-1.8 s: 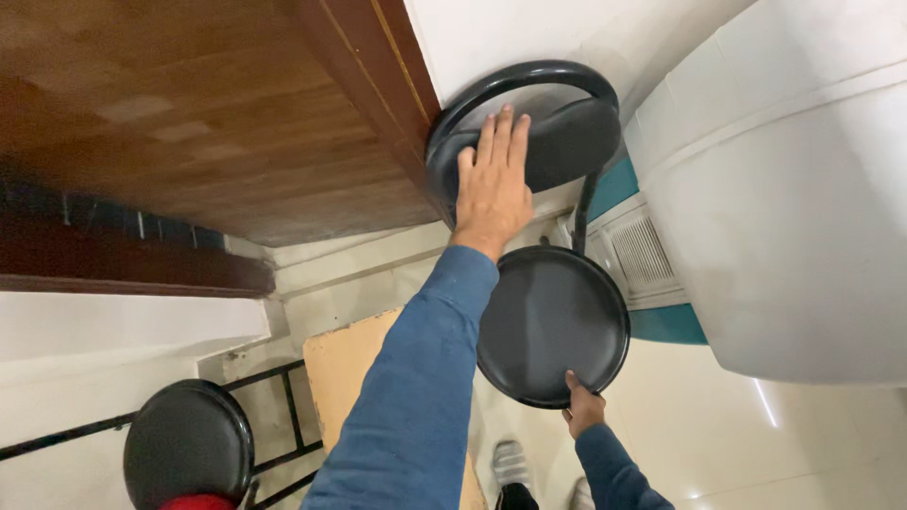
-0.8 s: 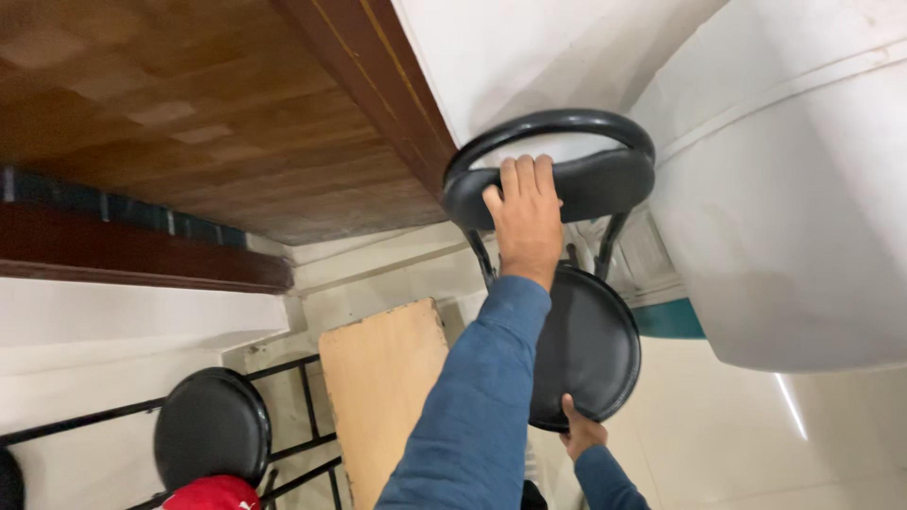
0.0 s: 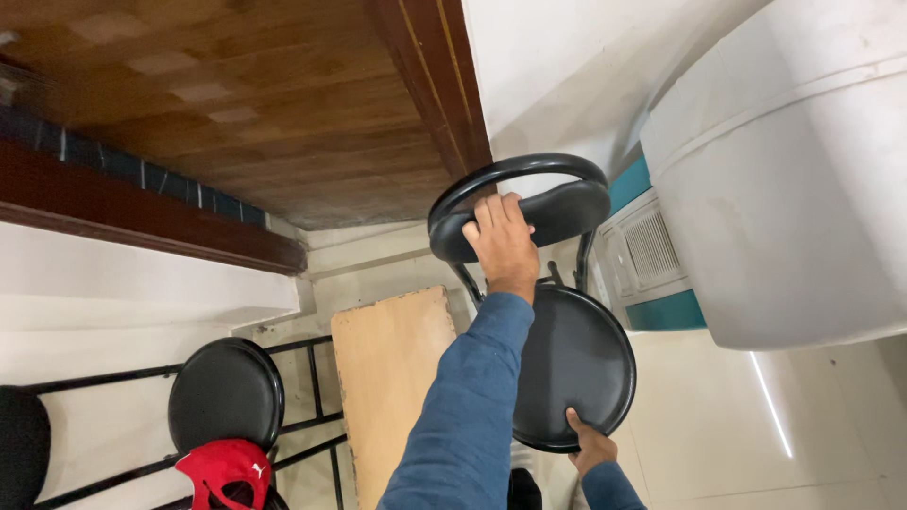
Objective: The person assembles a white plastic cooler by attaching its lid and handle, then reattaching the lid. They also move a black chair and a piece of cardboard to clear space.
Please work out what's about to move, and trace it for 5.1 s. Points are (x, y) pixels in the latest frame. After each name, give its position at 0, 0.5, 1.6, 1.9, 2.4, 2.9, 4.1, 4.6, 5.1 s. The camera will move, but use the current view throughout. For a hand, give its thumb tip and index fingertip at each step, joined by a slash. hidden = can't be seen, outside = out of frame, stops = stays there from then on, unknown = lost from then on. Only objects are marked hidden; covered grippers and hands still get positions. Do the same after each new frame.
black folding chair: (541, 305) (550, 310) (597, 390) (594, 402) (598, 421) (604, 431) (593, 403) stops
left hand: (530, 223)/(516, 194) (535, 243)/(533, 206) (610, 409)/(592, 330) (619, 445)/(603, 356) (629, 482)/(599, 378) (631, 490)/(600, 378) (584, 411)/(600, 363) (588, 431)/(595, 359) (584, 386)/(598, 343)
right hand: (572, 406)/(580, 425) (586, 414)/(588, 423) (666, 401)/(641, 403) (691, 385)/(658, 385) (670, 391)/(634, 394) (651, 490)/(662, 399) (630, 413)/(624, 367) (616, 427)/(621, 356) (604, 426)/(627, 364)

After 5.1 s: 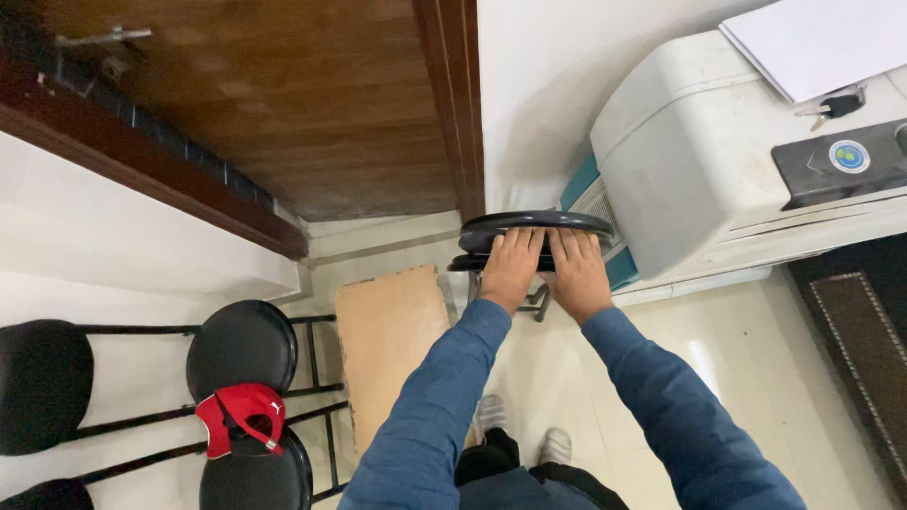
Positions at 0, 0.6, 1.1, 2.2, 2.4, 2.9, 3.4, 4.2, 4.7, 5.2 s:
black folding chair: (533, 255) (532, 246) (529, 245) (511, 224) (507, 217) (502, 211) (535, 196) stops
left hand: (528, 255)/(537, 224) (528, 251)/(537, 218) (516, 256)/(534, 216) (504, 224)/(510, 172) (502, 213)/(504, 162) (498, 199)/(497, 156) (507, 236)/(481, 204) (515, 330)/(483, 299) (520, 492)/(482, 459) outside
right hand: (539, 275)/(551, 227) (537, 264)/(550, 216) (535, 263)/(545, 215) (517, 221)/(519, 169) (514, 211)/(513, 158) (509, 202)/(508, 149) (520, 208)/(544, 178) (530, 288)/(534, 271) (548, 423)/(549, 398) (529, 504)/(523, 479)

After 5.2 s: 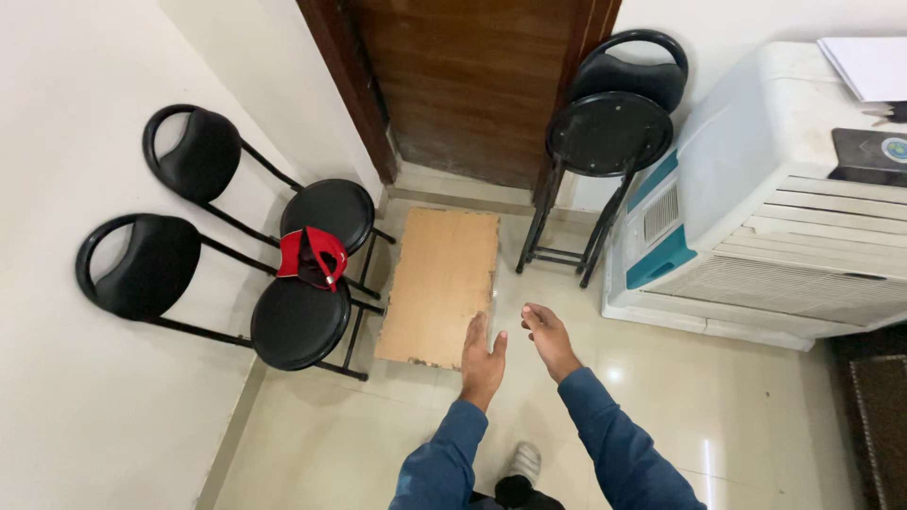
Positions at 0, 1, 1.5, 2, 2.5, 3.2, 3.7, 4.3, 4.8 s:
left hand: (504, 334)/(483, 312) (365, 331)/(350, 315) (334, 317)/(316, 308) (266, 272)/(253, 266) (252, 273)/(247, 265) (298, 297)/(308, 288) (336, 294)/(336, 285) (364, 303)/(353, 293) (368, 276)/(351, 256)
right hand: (527, 310)/(525, 306) (409, 310)/(413, 309) (367, 286)/(372, 289) (302, 253)/(309, 256) (285, 256)/(298, 257) (328, 278)/(337, 278) (383, 280)/(389, 284) (416, 300)/(426, 305) (417, 288)/(441, 281)

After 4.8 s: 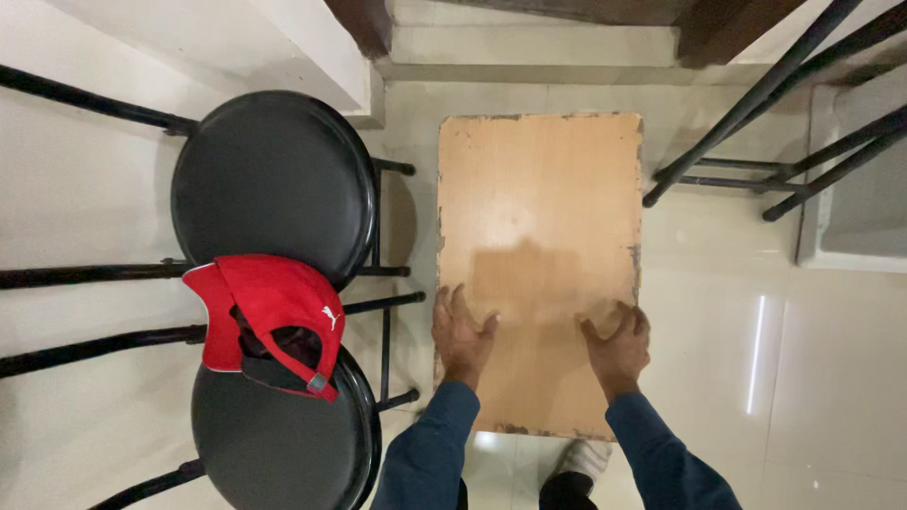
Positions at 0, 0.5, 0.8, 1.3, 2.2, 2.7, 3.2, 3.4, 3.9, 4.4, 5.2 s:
tan board-topped low table: (537, 273) (519, 268) (520, 278) (572, 309) outside outside outside outside outside outside outside
left hand: (495, 318)/(457, 285) (464, 302)/(437, 284) (468, 298)/(446, 284) (514, 331)/(455, 298) outside/(758, 464) outside outside outside outside outside outside
right hand: (580, 323)/(624, 305) (564, 314)/(607, 302) (569, 317)/(604, 306) (628, 354)/(665, 347) outside outside outside outside outside outside outside

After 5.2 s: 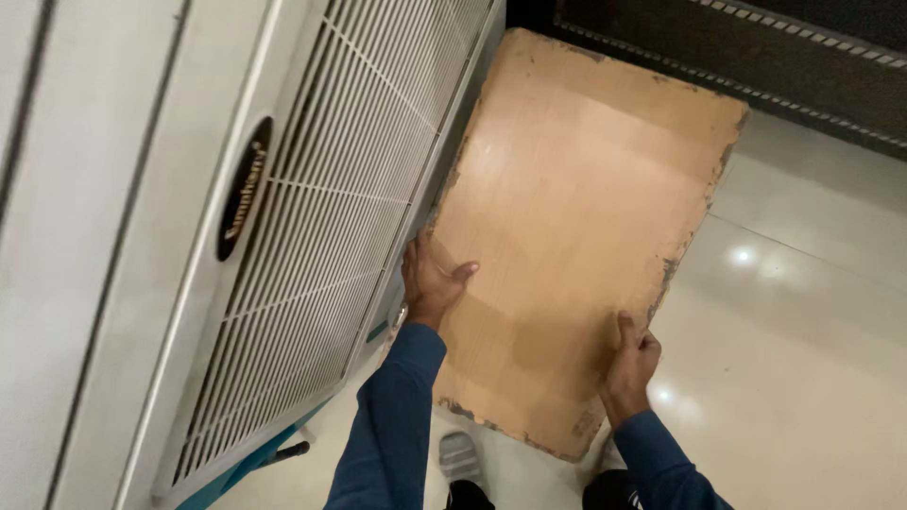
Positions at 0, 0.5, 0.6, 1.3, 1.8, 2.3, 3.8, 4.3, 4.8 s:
tan board-topped low table: (567, 241) (540, 250) (534, 240) (477, 170) stops
left hand: (478, 268)/(421, 227) (471, 266)/(426, 238) (492, 276)/(442, 243) (844, 292)/(676, 216) unknown
right hand: (628, 315)/(628, 328) (591, 317)/(637, 318) (594, 307)/(630, 292) (902, 202)/(829, 181) unknown

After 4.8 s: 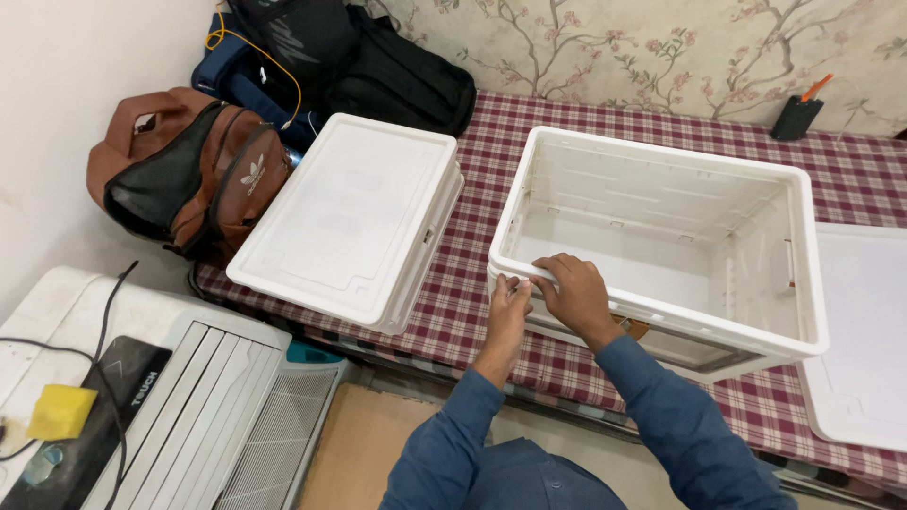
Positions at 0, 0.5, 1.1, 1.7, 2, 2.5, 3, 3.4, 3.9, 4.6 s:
white rectangular plastic rim: (663, 229) (660, 230) (647, 238) (652, 237) (647, 228) (643, 234) (640, 216) (565, 199) (571, 167) (813, 197)
left hand: (526, 281)/(512, 268) (555, 272)/(541, 264) (633, 312)/(613, 299) (725, 331)/(679, 316) (733, 317)/(691, 302) (722, 320)/(687, 304) (698, 305)/(666, 291) (618, 286)/(585, 272) (569, 247)/(531, 226) (769, 291)/(716, 244)
right hand: (536, 280)/(537, 266) (560, 282)/(564, 269) (676, 338)/(689, 320) (780, 364)/(797, 347) (824, 355)/(828, 312) (816, 293)/(798, 285) (808, 275)/(799, 260) (716, 251)/(708, 235) (672, 255)/(675, 241) (874, 355)/(889, 348)

